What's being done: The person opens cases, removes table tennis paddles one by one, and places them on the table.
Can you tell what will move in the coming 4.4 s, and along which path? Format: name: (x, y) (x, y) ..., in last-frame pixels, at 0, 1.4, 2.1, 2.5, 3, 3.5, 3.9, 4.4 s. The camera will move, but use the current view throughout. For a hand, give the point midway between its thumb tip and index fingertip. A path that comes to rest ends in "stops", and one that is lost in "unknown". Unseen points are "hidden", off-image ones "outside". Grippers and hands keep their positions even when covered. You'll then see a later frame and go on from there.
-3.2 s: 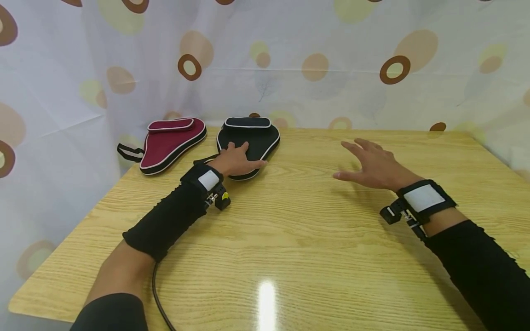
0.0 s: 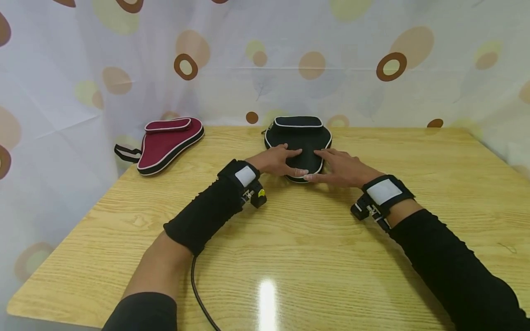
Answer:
black paddle case with white piping: (298, 143) (298, 143) (298, 143) (297, 143) (292, 145) (293, 147) (292, 150) (293, 156)
left hand: (307, 161) (308, 162) (288, 161) (286, 163) (295, 171) (305, 176) (312, 179) (322, 182)
right hand: (316, 164) (312, 165) (314, 166) (309, 162) (315, 164) (320, 165) (325, 168) (333, 170)

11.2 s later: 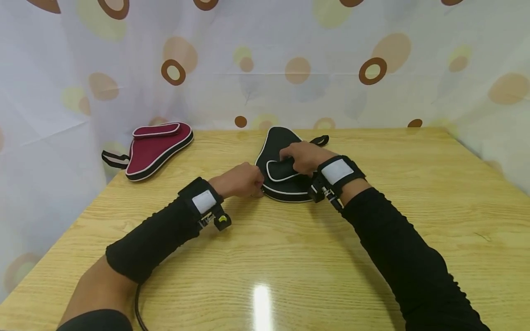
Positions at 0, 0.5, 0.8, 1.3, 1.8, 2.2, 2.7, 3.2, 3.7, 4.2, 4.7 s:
right hand: (295, 163) (298, 164) (295, 163) (278, 165) (284, 170) (289, 171) (298, 170) (298, 160) (299, 158) (300, 160) (304, 160)

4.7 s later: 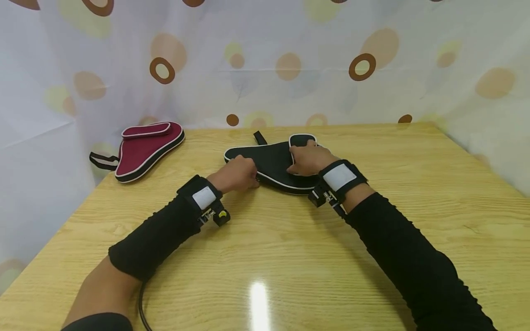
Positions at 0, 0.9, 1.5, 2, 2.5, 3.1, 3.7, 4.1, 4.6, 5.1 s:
black paddle case with white piping: (287, 163) (287, 162) (291, 161) (291, 161) (293, 161) (297, 161) (297, 160) (297, 158) stops
left hand: (262, 185) (253, 183) (247, 186) (246, 189) (248, 192) (250, 193) (251, 195) (254, 196) (258, 194) (263, 195)
right hand: (295, 159) (299, 158) (305, 157) (309, 155) (310, 155) (287, 158) (267, 168) (270, 169) (275, 171) (281, 173)

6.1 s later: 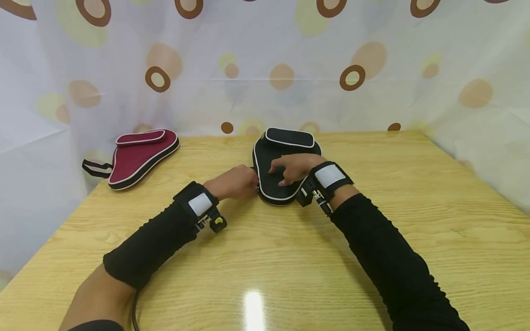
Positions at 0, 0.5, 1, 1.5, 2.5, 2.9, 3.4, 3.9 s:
left hand: (260, 189) (262, 189) (273, 191) (288, 202) (290, 190) (284, 178) (278, 173) (277, 171)
right hand: (280, 179) (280, 180) (282, 179) (283, 179) (295, 146) (316, 134) (304, 135) (287, 168)

